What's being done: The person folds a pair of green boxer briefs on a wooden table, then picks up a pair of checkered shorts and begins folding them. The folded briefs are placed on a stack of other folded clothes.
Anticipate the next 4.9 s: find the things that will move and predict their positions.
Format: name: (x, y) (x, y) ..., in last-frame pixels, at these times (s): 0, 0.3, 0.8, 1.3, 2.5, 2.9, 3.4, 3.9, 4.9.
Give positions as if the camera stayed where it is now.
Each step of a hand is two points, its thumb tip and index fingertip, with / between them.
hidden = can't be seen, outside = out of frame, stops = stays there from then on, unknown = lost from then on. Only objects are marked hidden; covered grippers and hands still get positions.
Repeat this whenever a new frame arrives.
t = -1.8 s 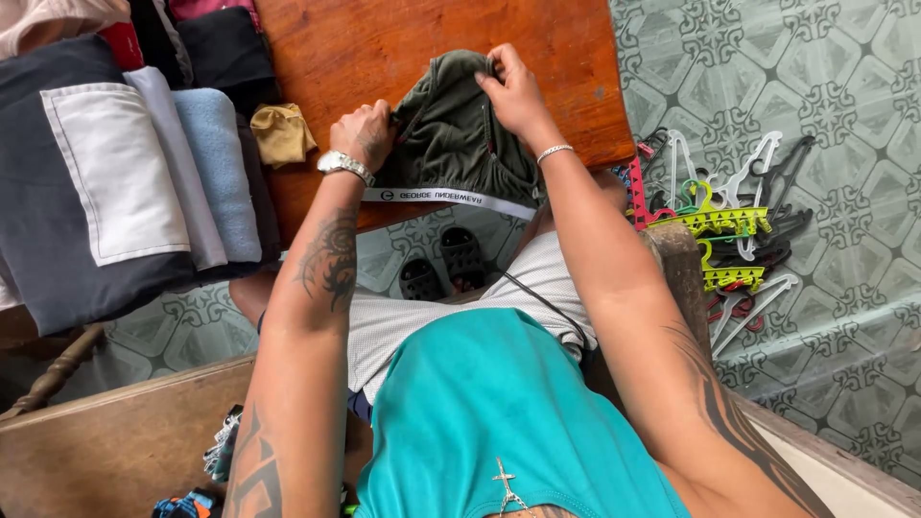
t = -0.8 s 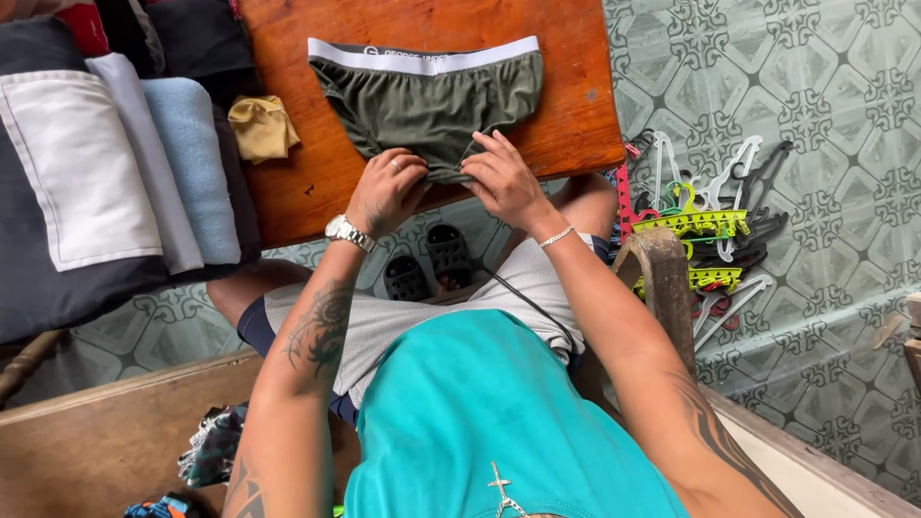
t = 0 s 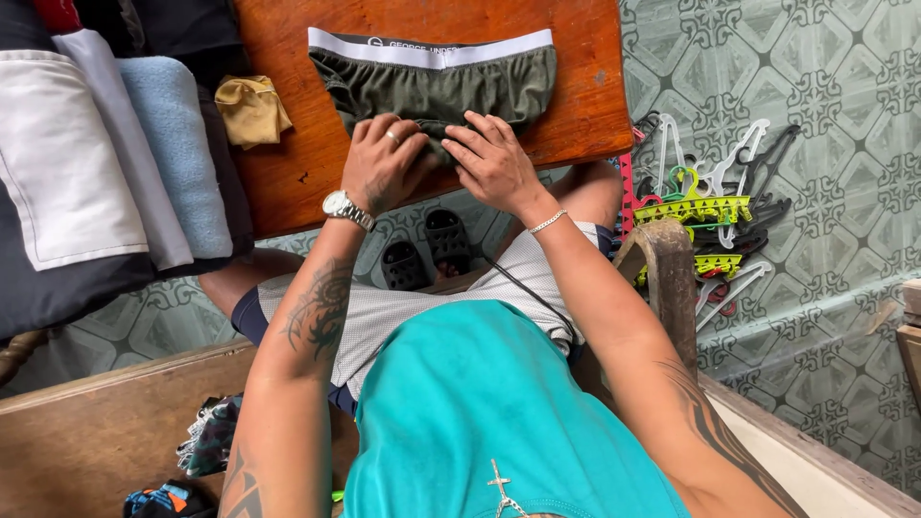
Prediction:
green briefs with white waistband: (432, 86) (436, 95) (433, 109) (431, 105) (429, 111) (420, 113) (421, 112) (425, 132) (424, 145)
left hand: (437, 153)/(423, 140) (422, 145)/(423, 134) (410, 127)/(399, 105) (377, 137)/(394, 109) (407, 103)/(400, 98) (377, 123)/(367, 99) (374, 140)/(360, 110) (350, 167)/(349, 174) (354, 171)/(338, 151)
right hand: (457, 162)/(444, 141) (462, 137)/(454, 132) (458, 118)/(473, 123) (459, 122)/(461, 113) (451, 89)/(457, 65) (446, 127)/(426, 106) (447, 130)/(426, 109) (446, 136)/(443, 136) (445, 151)/(440, 127)

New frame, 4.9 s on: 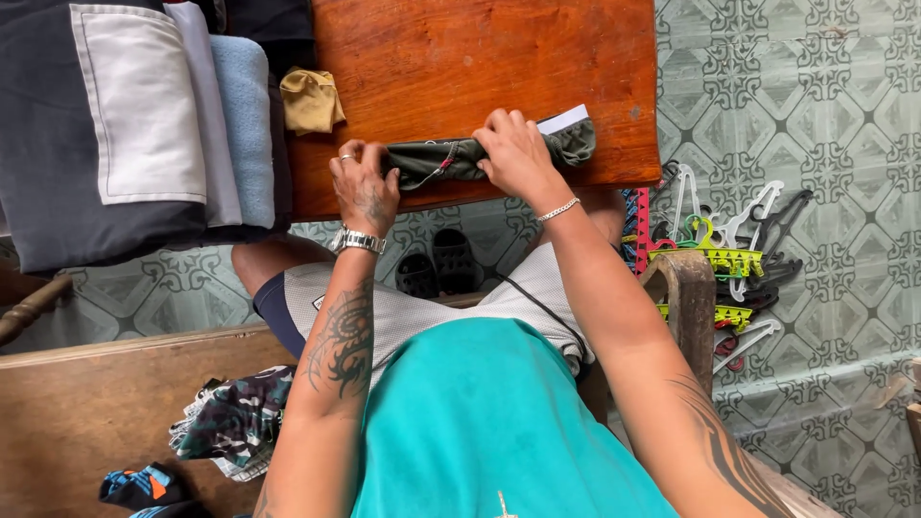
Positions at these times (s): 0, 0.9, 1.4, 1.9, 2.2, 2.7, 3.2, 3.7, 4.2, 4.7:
green briefs with white waistband: (463, 157) (460, 111) (469, 121) (480, 111) (480, 119) (478, 117) (484, 113) (494, 106) (495, 110) (497, 92)
left hand: (393, 173)/(383, 153) (386, 129)/(383, 131) (451, 227)/(460, 216) (463, 204)/(471, 175) (467, 180)/(456, 146) (454, 194)/(460, 174) (455, 141)/(462, 128) (478, 163)/(481, 136) (484, 116)/(477, 101) (494, 111)/(493, 93)
right hand: (481, 166)/(481, 143) (504, 98)/(493, 98) (488, 136)/(466, 124) (478, 219)/(475, 176) (476, 189)/(470, 166) (482, 164)/(473, 168) (486, 158)/(481, 145) (496, 128)/(507, 135) (495, 160)/(493, 123) (502, 98)/(501, 87)

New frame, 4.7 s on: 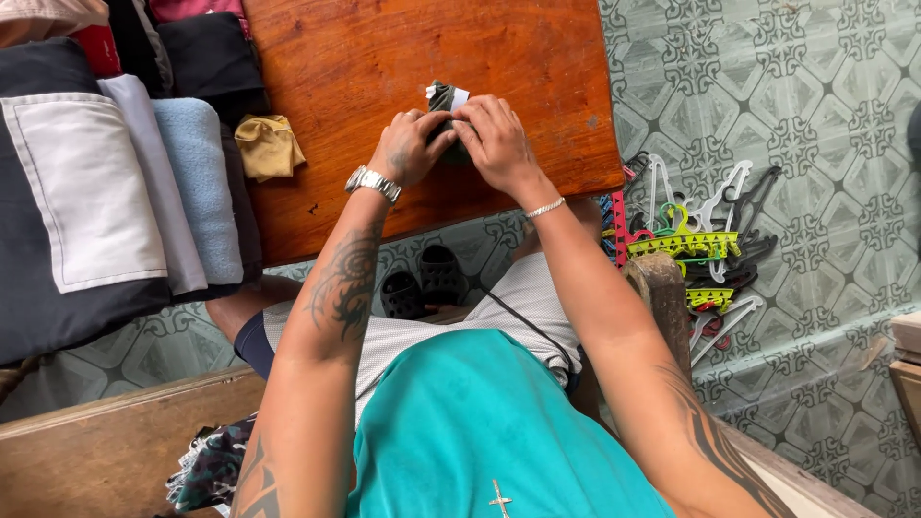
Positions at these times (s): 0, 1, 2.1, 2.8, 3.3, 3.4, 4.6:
green briefs with white waistband: (450, 118) (401, 185) (412, 219) (406, 221) (397, 219) (391, 218) (390, 206)
left hand: (450, 135)/(448, 116) (409, 205)/(380, 174) (417, 244)/(400, 199) (425, 239)/(391, 192) (419, 220)/(390, 195) (411, 217)/(381, 188) (354, 194)/(368, 168)
right hand: (454, 126)/(452, 115) (409, 198)/(398, 190) (444, 206)/(428, 206) (427, 199)/(417, 191) (425, 223)/(420, 212) (412, 219)/(408, 215) (408, 209)/(401, 200)

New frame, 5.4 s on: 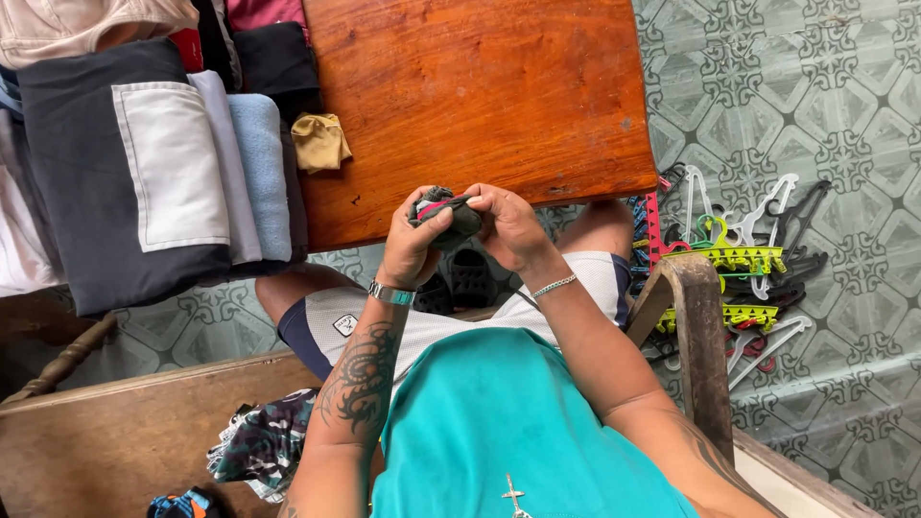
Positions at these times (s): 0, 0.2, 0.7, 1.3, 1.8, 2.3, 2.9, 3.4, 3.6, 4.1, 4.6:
green briefs with white waistband: (446, 217) (443, 209) (445, 211) (472, 217) (456, 202) (460, 217) (456, 216) (487, 82) (464, 97) (467, 126) (493, 130)
left hand: (451, 210)/(445, 194) (428, 196)/(440, 180) (418, 192)/(433, 194) (456, 234)/(442, 202) (440, 212)/(439, 200) (432, 206)/(443, 204) (379, 218)/(459, 222) (364, 136)/(339, 93) (408, 188)/(393, 155) (425, 122)/(434, 110) (422, 130)/(418, 108)
right hand: (468, 201)/(462, 203) (465, 198)/(455, 197) (462, 226)/(460, 204) (515, 187)/(507, 187) (474, 227)/(470, 202) (494, 197)/(478, 190) (543, 120)/(536, 120) (649, 25)/(650, 17) (618, 77)/(613, 76) (406, 233)/(409, 199) (515, 232)/(491, 217)

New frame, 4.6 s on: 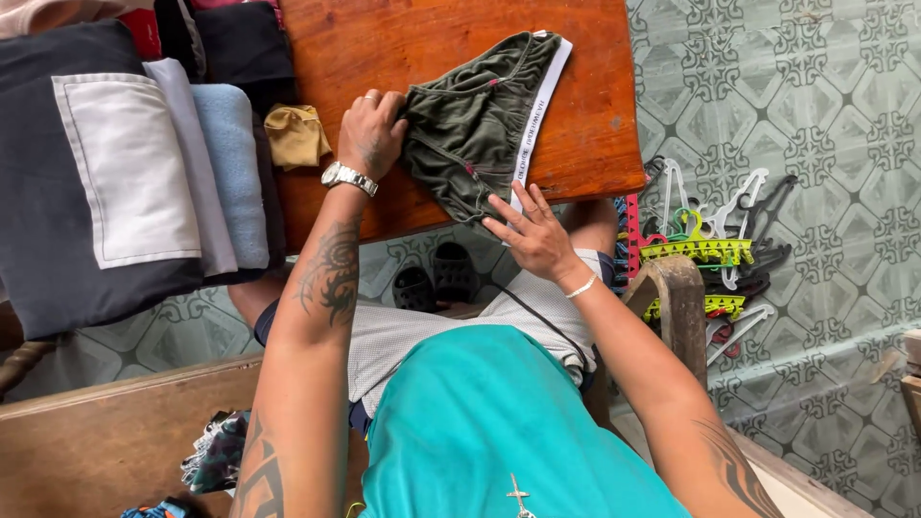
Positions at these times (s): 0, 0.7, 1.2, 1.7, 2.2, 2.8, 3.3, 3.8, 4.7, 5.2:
green briefs with white waistband: (482, 127) (476, 159) (456, 149) (462, 152) (467, 159) (459, 176) stops
left hand: (406, 123)/(402, 100) (403, 209)/(402, 197) (397, 184)/(392, 183) (400, 179)/(392, 180) (397, 173)/(387, 177) (396, 186)/(381, 188) stops
right hand: (504, 233)/(481, 219) (544, 158)/(537, 154) (496, 71)/(497, 81) (513, 134)/(521, 135) (522, 166)/(526, 164) (503, 116)/(516, 131) (520, 96)/(522, 107) (492, 172)/(517, 142) (512, 161)/(519, 143) (516, 154)/(527, 147)

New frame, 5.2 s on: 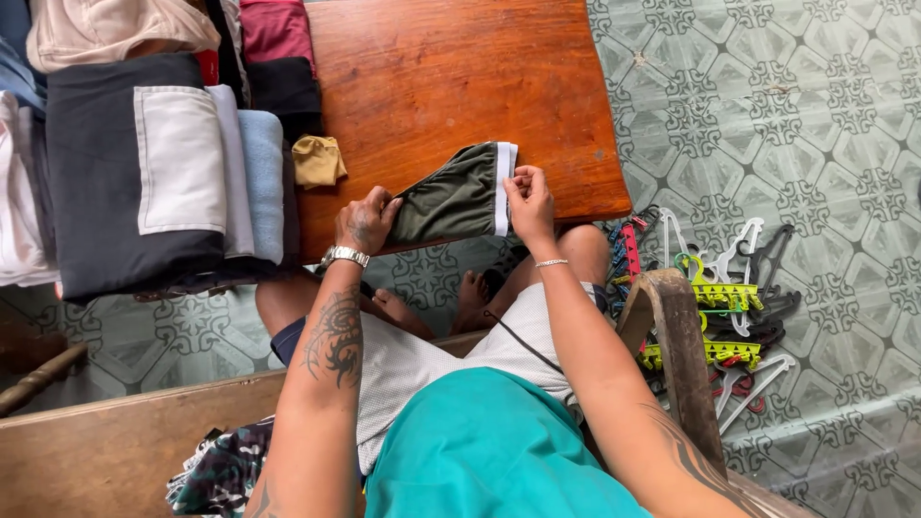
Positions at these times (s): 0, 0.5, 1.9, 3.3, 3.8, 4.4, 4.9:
green briefs with white waistband: (458, 196) (458, 198) (454, 175) (442, 182) (440, 184) (436, 171) (423, 193)
left hand: (399, 202)/(389, 204) (402, 202)/(390, 203) (467, 238)/(469, 212) (392, 216)/(398, 205) (382, 212)/(388, 203) (414, 264)/(428, 216) (401, 265)/(407, 241)
right hand: (507, 178)/(517, 172) (496, 213)/(509, 197) (511, 230)/(493, 196) (474, 239)/(463, 234) (453, 250)/(449, 251) (429, 237)/(430, 235) (445, 245)/(438, 225)

